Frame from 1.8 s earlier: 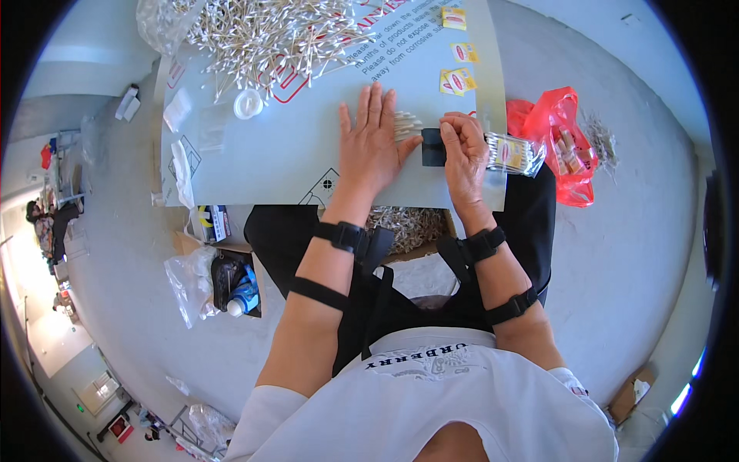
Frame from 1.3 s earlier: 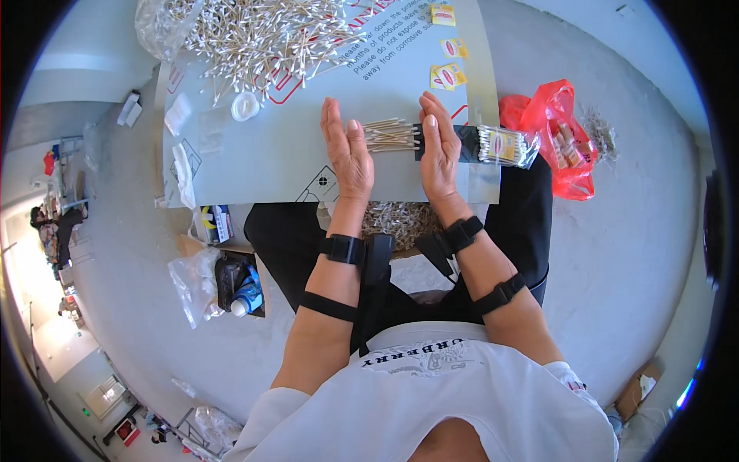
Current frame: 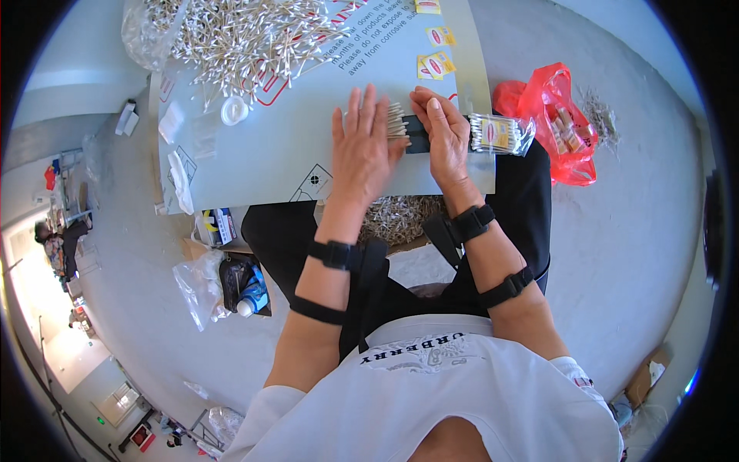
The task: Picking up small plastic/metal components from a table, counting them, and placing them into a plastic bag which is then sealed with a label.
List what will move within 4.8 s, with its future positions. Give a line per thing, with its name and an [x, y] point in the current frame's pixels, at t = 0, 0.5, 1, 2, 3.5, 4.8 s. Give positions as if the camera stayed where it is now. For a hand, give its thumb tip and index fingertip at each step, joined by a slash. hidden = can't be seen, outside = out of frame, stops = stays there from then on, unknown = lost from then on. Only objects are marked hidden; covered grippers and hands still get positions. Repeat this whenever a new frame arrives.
bunch of wooden cotton swabs: [391, 121] [386, 119] [386, 119] [390, 132] [426, 127] [458, 126]
left hand: [395, 139]/[383, 102] [407, 155]/[376, 108] [410, 153]/[375, 108] [360, 113]/[337, 91] [429, 160]/[413, 113] [460, 151]/[436, 109]
right hand: [433, 98]/[418, 92] [409, 133]/[403, 123] [402, 117]/[406, 121] [426, 104]/[419, 86] [443, 136]/[440, 114] [476, 139]/[483, 107]

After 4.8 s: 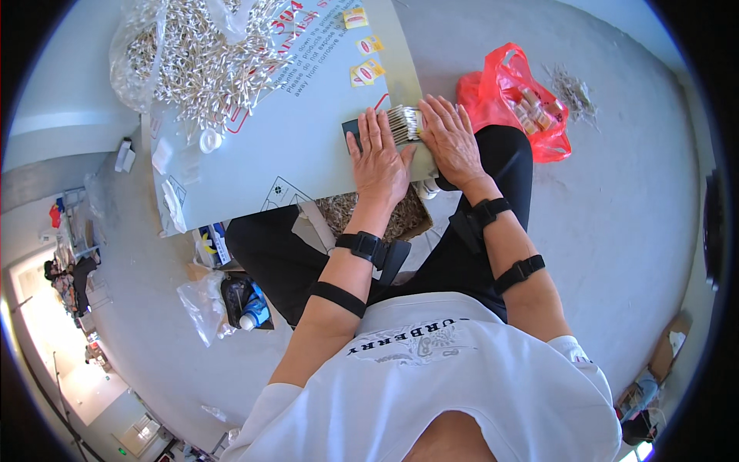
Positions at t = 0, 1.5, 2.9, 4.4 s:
left hand: [409, 146]/[379, 112] [391, 107]/[390, 88] [393, 125]/[384, 107] [378, 101]/[400, 104]
right hand: [422, 132]/[424, 101] [438, 103]/[427, 103] [427, 119]/[434, 111] [417, 125]/[423, 115]

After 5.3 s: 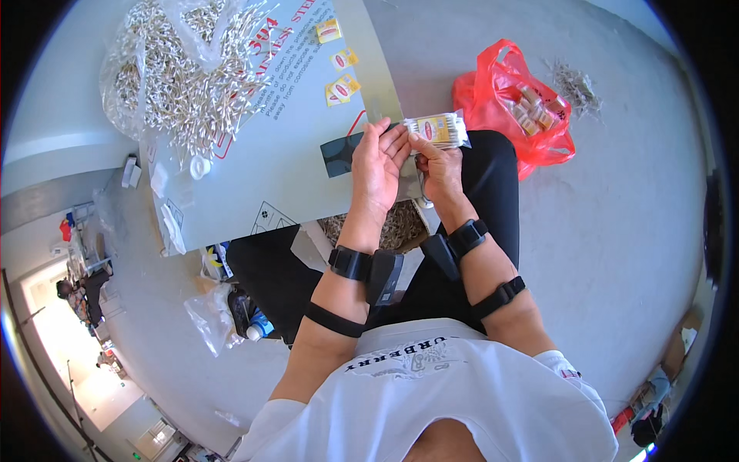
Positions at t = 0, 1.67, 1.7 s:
left hand: [360, 123]/[385, 122] [384, 127]/[390, 127] [385, 129]/[391, 130]

